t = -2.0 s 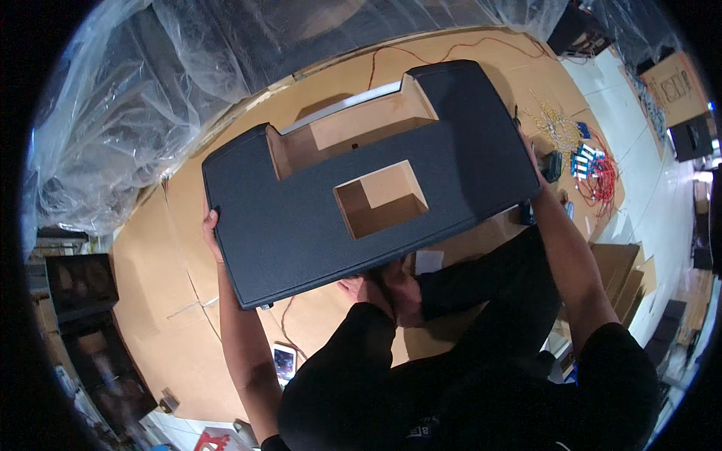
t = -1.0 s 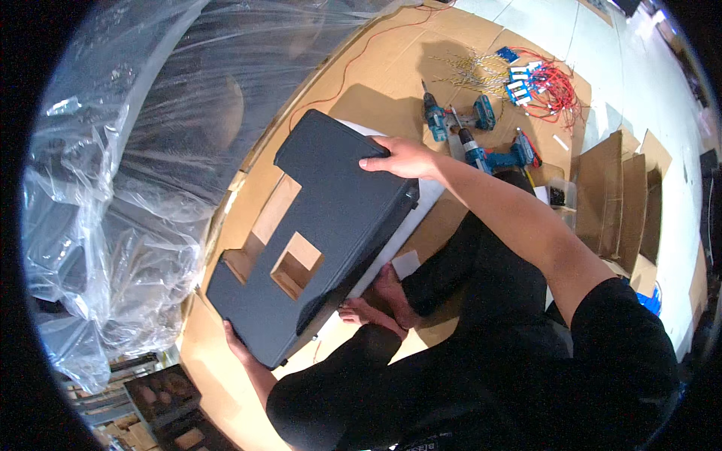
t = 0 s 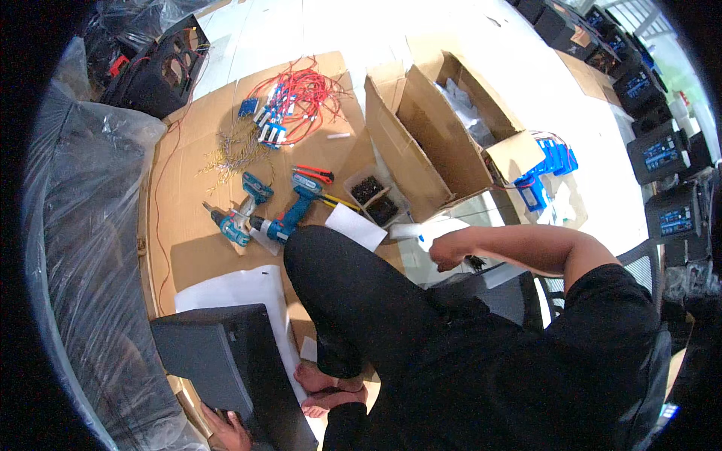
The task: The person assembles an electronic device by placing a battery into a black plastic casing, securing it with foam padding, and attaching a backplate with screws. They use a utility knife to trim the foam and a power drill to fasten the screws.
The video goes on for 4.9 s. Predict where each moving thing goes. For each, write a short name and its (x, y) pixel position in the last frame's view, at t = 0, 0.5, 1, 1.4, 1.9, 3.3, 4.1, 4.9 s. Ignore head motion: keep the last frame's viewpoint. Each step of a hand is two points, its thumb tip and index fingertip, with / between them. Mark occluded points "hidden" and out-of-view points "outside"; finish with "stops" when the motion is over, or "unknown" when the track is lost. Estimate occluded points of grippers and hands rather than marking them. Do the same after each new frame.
white foam pad: (404, 231) (404, 231) (404, 231) (404, 231) (404, 231) (231, 422) (234, 408) (221, 410)
left hand: (229, 414)/(204, 406) (224, 416)/(201, 407) (224, 417)/(204, 409) (222, 416)/(204, 406) (226, 419)/(207, 410) (219, 434)/(211, 426) (252, 418)/(215, 412) (225, 428)/(212, 420)
right hand: (444, 265)/(449, 259) (460, 264)/(463, 255) (469, 252)/(468, 245) (478, 248)/(480, 241) (438, 265)/(435, 255) (234, 408)/(223, 410) (237, 399)/(227, 400) (222, 398)/(213, 393)

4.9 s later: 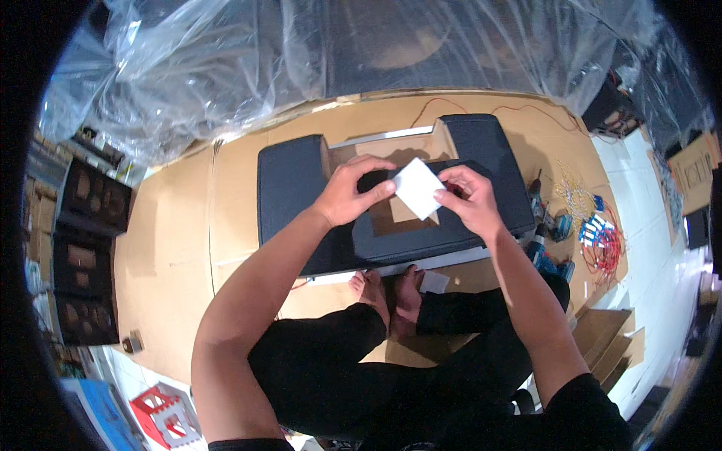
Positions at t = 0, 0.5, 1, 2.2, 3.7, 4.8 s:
white foam pad: (419, 188) (398, 181) (377, 185) (347, 189) (413, 200) (392, 201)
yellow utility knife: hidden hidden hidden (547, 293) (476, 297) (448, 300)
left hand: (394, 188)/(392, 167) (393, 192)/(395, 164) (372, 188)/(373, 157) (335, 198)/(337, 169) (412, 216)/(413, 195) (388, 208)/(400, 197)
right hand: (435, 195)/(439, 183) (433, 202)/(439, 178) (547, 248)/(552, 239) (530, 295)/(527, 297) (483, 326)/(470, 297) (447, 328)/(436, 301)

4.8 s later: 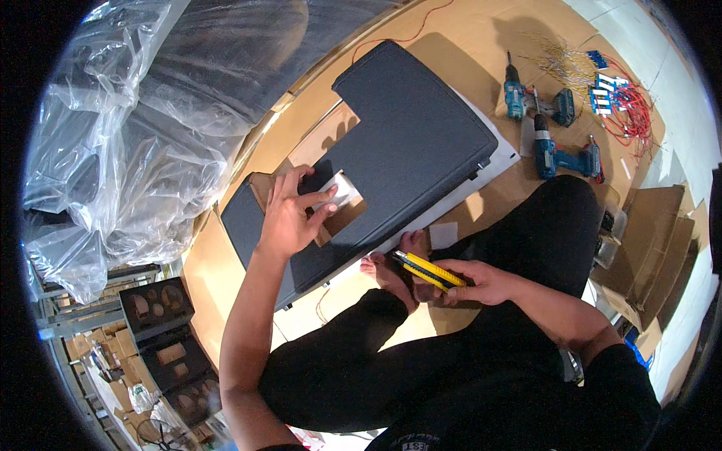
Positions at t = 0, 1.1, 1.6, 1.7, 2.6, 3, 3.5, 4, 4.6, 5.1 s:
white foam pad: (340, 192) (340, 192) (348, 182) (353, 179) (346, 178) (339, 177) (335, 181) (330, 186) (344, 178) (349, 168)
yellow utility knife: (430, 271) (474, 218) (483, 200) stops
left hand: (329, 207)/(335, 191) (334, 209)/(324, 173) (348, 200)/(319, 168) (346, 194)/(317, 171) (346, 194)/(314, 160) (336, 190)/(314, 166) (326, 187)/(318, 152) (306, 182)/(311, 155) (326, 197)/(316, 150) (342, 184)/(319, 164)
right hand: (447, 296)/(429, 268) (477, 222)/(473, 205) (355, 177)/(341, 139) (355, 180)/(341, 140) (357, 173)/(333, 143) (346, 165)/(339, 158) (349, 172)/(341, 157) (343, 184)/(339, 161) (352, 174)/(323, 148) (367, 159)/(340, 140)

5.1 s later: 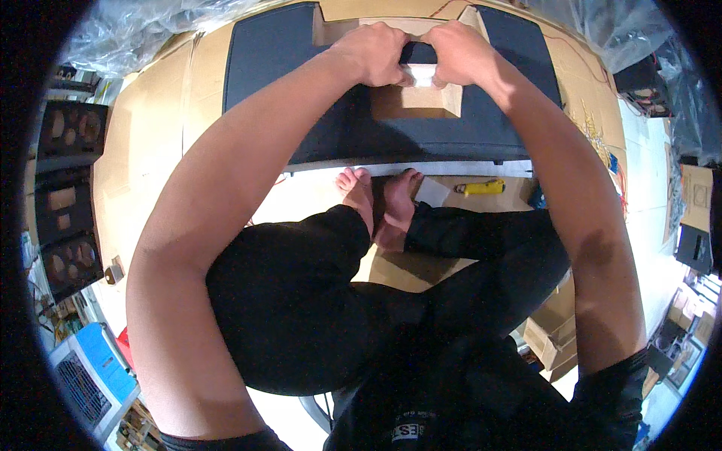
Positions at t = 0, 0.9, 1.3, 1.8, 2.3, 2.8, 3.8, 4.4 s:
white foam pad: (421, 76) (427, 73) (397, 72) (406, 69) (403, 80) (406, 74) hidden hidden
left hand: (408, 83)/(394, 49) (419, 83)/(395, 44) (379, 76)/(373, 35) (390, 76)/(371, 48) (389, 92)/(383, 48) (389, 81)/(385, 38) (398, 53)/(386, 15) (387, 44)/(380, 12)
right hand: (443, 81)/(429, 48) (439, 242)/(438, 227) (434, 235)/(433, 223) (431, 238)/(433, 227) (436, 244)/(438, 230) (425, 236)/(429, 224) (548, 331)/(542, 332) (535, 327)/(544, 323)

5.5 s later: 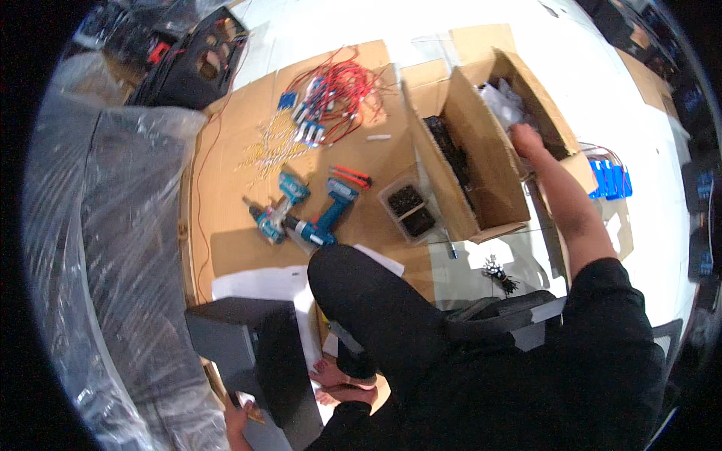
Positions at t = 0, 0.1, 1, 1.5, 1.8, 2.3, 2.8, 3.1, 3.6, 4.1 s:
white foam pad: hidden hidden (424, 151) (284, 398) (256, 411) (261, 412) (271, 406) (272, 406) (257, 416) (257, 416)
left hand: (253, 400)/(230, 389) (255, 400)/(229, 387) (260, 410)/(234, 394) (245, 410)/(232, 398) (254, 414)/(245, 410) (254, 416)/(246, 412) (253, 416)/(246, 412) stops
right hand: (514, 141)/(514, 133) (526, 141)/(524, 131) (445, 155)/(442, 147) (299, 393)/(289, 388) (263, 407)/(258, 404) (270, 411)/(268, 410) (274, 403)/(272, 397) (275, 401)/(270, 395) (277, 381)/(262, 380) (387, 193)/(363, 172)

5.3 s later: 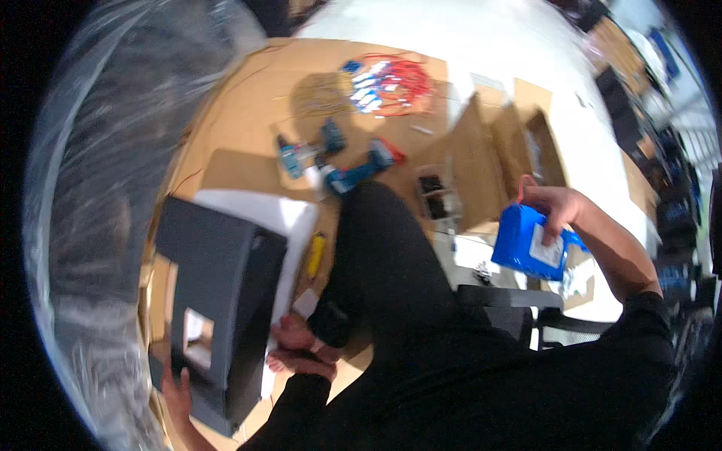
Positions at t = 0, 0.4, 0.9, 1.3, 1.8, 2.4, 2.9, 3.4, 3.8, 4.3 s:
blue battery pack with red lead: (531, 241) (343, 429) (368, 436) (366, 449) (371, 440) (362, 430) (368, 418) (354, 419) (350, 416) (358, 408)
left hand: (186, 365)/(173, 351) (372, 450)/(325, 414) (410, 434)/(366, 421) (425, 448)/(379, 426) (416, 444)/(379, 424) (409, 424)/(377, 413) (400, 413)/(386, 394) (399, 414)/(382, 393) (401, 411)/(377, 400) (397, 402)/(380, 395)
right hand: (549, 255)/(506, 226) (381, 440)/(300, 413) (269, 186)/(258, 205) (211, 309)/(216, 299) (223, 341)/(226, 331) (219, 340)/(208, 325) (233, 332)/(231, 325) (225, 329)/(230, 326) (250, 350)/(245, 355) (266, 378)/(275, 377)

